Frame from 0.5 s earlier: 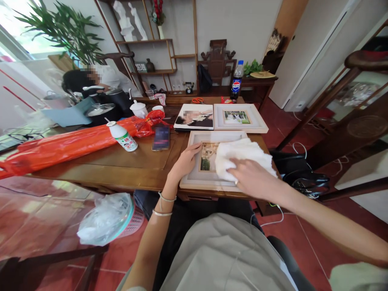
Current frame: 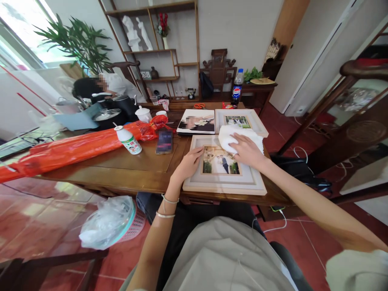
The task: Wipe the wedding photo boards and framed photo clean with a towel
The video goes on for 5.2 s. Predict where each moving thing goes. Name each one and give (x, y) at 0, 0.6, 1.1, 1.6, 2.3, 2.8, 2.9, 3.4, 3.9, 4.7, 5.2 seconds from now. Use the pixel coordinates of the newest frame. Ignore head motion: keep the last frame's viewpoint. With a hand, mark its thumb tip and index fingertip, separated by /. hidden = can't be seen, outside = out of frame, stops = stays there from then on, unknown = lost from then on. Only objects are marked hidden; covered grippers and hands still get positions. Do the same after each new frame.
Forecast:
white towel: (240, 140) (229, 164) (235, 150) (234, 147) (222, 171) (228, 149) (227, 157) (235, 145) (219, 171) (240, 169) (259, 164)
right hand: (236, 153)/(228, 146) (228, 185)/(217, 178) (232, 165)/(223, 161) (230, 166)/(220, 159) (222, 194)/(211, 188) (224, 159)/(216, 158) (221, 172)/(214, 173) (223, 159)/(219, 152) (200, 187)/(200, 183) (229, 187)/(222, 184) (256, 179)/(245, 178)

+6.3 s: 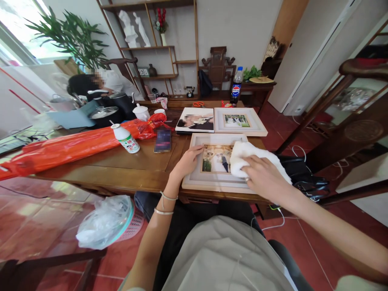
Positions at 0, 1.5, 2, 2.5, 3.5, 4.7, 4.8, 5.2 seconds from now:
white towel: (257, 162) (231, 142) (214, 142) (244, 142) (242, 146) (233, 141) (232, 140) (227, 176)
right hand: (251, 176)/(243, 173) (225, 153)/(218, 146) (207, 144)/(202, 140) (234, 145)/(229, 143) (247, 156)/(233, 157) (228, 156)/(222, 150) (229, 153)/(220, 148) (217, 199)/(213, 195)

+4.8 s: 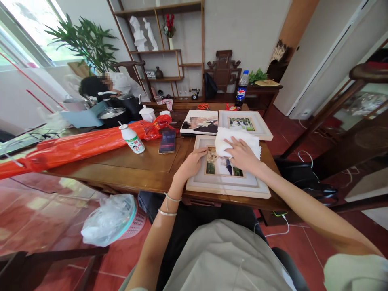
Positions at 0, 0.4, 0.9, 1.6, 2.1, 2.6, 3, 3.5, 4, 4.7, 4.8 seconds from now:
white towel: (237, 144) (231, 180) (223, 171) (248, 148) (218, 139) (242, 141) (218, 140) (264, 131) (247, 163) (245, 143) (244, 152)
right hand: (233, 157)/(224, 151) (220, 202)/(216, 199) (207, 186)/(204, 183) (241, 160)/(233, 154) (216, 149)/(207, 147) (235, 150)/(228, 147) (211, 147)/(205, 145) (253, 135)/(246, 136) (246, 181)/(232, 179) (242, 155)/(234, 148) (242, 165)/(233, 161)

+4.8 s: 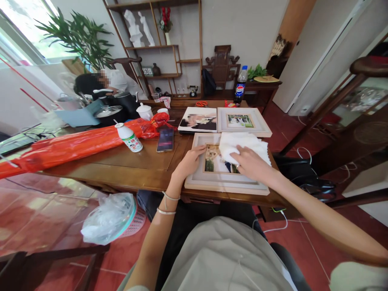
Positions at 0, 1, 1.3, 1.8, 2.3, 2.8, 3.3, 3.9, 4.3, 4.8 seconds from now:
white towel: (243, 150) (244, 150) (238, 178) (246, 143) (232, 172) (239, 146) (228, 162) (232, 147) (223, 167) (220, 171)
right hand: (241, 162)/(232, 159) (239, 164)/(229, 158) (238, 203)/(221, 194) (237, 156)/(231, 149) (232, 195)/(217, 185) (237, 159)/(226, 154) (233, 181)/(217, 178) (225, 158)/(219, 157) (212, 179)/(207, 179) (201, 186)/(204, 189)

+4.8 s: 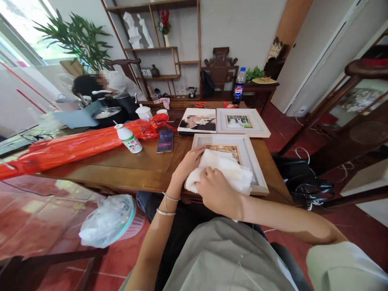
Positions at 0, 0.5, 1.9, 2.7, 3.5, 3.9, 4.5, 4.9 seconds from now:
white towel: (219, 171) (269, 174) (213, 139) (245, 147) (250, 138) (246, 172) (243, 143) (236, 180)
right hand: (201, 187)/(204, 190) (256, 187)/(251, 192) (212, 147)/(205, 147) (240, 157)/(233, 158) (256, 150)/(245, 146) (248, 191)/(232, 188) (238, 157)/(229, 151) (234, 204)/(219, 194)

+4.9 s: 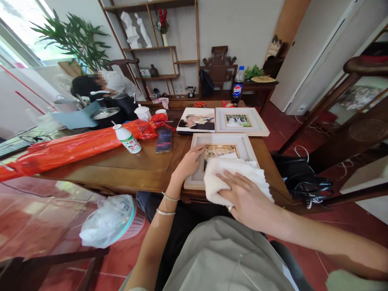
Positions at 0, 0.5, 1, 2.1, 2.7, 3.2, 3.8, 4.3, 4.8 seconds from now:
white towel: (235, 179) (241, 137) (234, 176) (236, 168) (234, 162) (248, 149) (250, 157) (243, 140) (243, 174)
right hand: (233, 202)/(218, 193) (230, 148)/(227, 143) (225, 202)/(219, 194) (227, 185)/(217, 178) (225, 169)/(219, 169) (247, 162)/(234, 160) (248, 173)/(240, 174) (239, 153)/(230, 147) (242, 192)/(228, 189)

